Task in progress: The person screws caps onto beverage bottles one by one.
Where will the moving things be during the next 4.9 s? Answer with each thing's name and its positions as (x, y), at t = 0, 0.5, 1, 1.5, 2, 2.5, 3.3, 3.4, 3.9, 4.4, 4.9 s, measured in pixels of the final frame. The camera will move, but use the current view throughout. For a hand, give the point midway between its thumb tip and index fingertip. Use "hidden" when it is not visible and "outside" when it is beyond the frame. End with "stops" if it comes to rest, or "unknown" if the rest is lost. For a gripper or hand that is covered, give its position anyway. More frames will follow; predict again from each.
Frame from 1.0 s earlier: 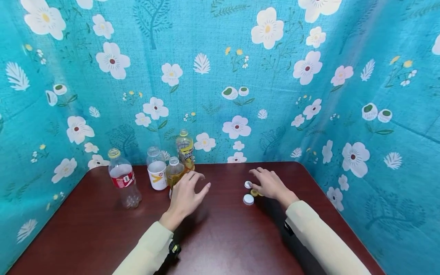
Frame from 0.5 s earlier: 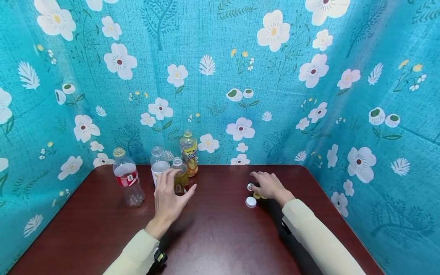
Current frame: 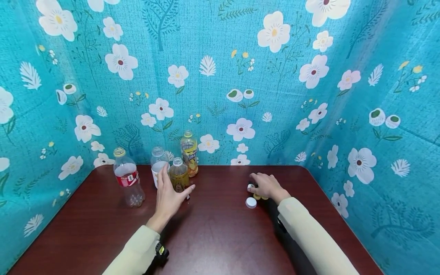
tea bottle with gold and red label: (179, 179) (179, 179) (179, 179) (180, 179) (183, 179) (189, 179) (198, 183) (199, 184) (204, 188) (207, 190) (208, 190)
small white bottle cap: (250, 187) (249, 187) (249, 185) (248, 184) (247, 179) (244, 177) (234, 172) (232, 172) (225, 174) (222, 176) (223, 177)
left hand: (183, 174) (183, 173) (184, 173) (184, 173) (188, 174) (194, 176) (204, 182) (205, 182) (209, 187) (212, 189) (214, 190)
right hand: (253, 184) (251, 187) (250, 187) (250, 185) (249, 180) (246, 178) (235, 174) (234, 174) (227, 177) (223, 178) (224, 180)

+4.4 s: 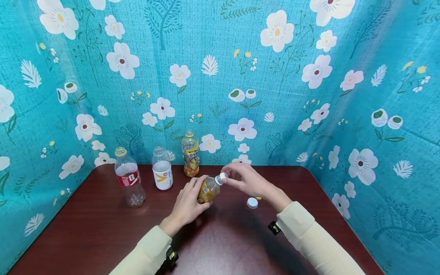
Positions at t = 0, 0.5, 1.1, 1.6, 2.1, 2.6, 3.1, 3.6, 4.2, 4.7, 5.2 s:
small white bottle cap: (223, 176) (224, 178) (223, 179) (222, 180) (223, 183) (224, 182) (223, 182) (215, 176) (213, 178) stops
right hand: (225, 178) (226, 180) (225, 181) (224, 183) (228, 184) (226, 183) (230, 183) (218, 177) (217, 180) stops

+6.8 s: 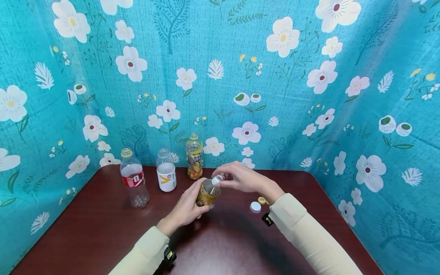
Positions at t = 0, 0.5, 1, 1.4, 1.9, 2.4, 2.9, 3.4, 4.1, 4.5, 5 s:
tea bottle with gold and red label: (208, 194) (208, 193) (206, 192) (206, 191) (208, 185) (211, 176) stops
small white bottle cap: (217, 180) (217, 179) (214, 178) (213, 176) (213, 170) (213, 159) stops
left hand: (215, 192) (215, 191) (214, 191) (213, 190) (213, 182) (216, 172) (215, 170) (210, 170) (191, 168) (184, 170) (178, 168)
right hand: (217, 183) (217, 180) (220, 181) (230, 181) (244, 187) (257, 200) (257, 208) (255, 208) stops

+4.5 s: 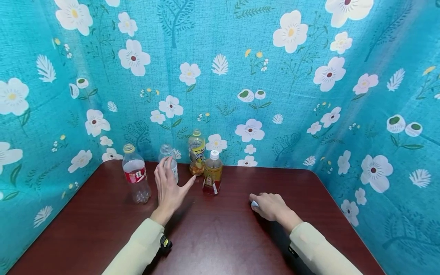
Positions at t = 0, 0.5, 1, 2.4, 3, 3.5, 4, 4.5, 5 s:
clear bottle with white label: (168, 167) (168, 167) (168, 167) (175, 169) (183, 176) (188, 182) (198, 188) (204, 192) (209, 192)
wide white bottle cap: (254, 204) (254, 203) (254, 203) (253, 202) (254, 196) (253, 191) (249, 184) (239, 179) (232, 174)
left hand: (187, 167) (180, 165) (172, 160) (178, 163) (187, 170) (194, 175) (204, 181) (211, 186) (216, 188)
right hand: (256, 206) (255, 206) (255, 206) (254, 205) (254, 198) (252, 193) (247, 186) (238, 181) (231, 176)

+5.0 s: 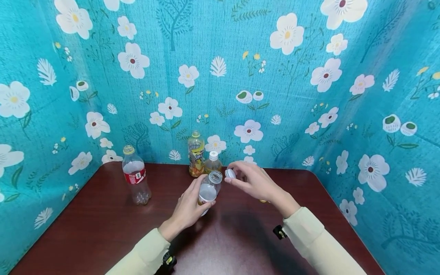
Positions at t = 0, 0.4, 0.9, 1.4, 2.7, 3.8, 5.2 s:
wide white bottle cap: (230, 174) (224, 173) (220, 176) (221, 178) stops
right hand: (230, 176) (224, 175) (220, 178) (221, 180) (225, 183) (223, 182) (221, 183)

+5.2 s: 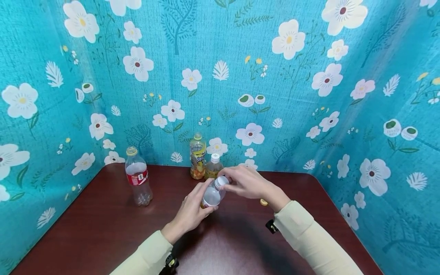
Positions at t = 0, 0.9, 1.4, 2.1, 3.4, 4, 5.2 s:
clear bottle with white label: (212, 196) (201, 188) (199, 184) (198, 184) stops
wide white bottle cap: (221, 183) (203, 170) (200, 167) (199, 165) (195, 164) stops
left hand: (219, 193) (206, 183) (204, 179) (203, 178) (188, 154) (196, 146) (198, 142)
right hand: (222, 185) (237, 182) (250, 189) (265, 195) (277, 201) (273, 203) (274, 203)

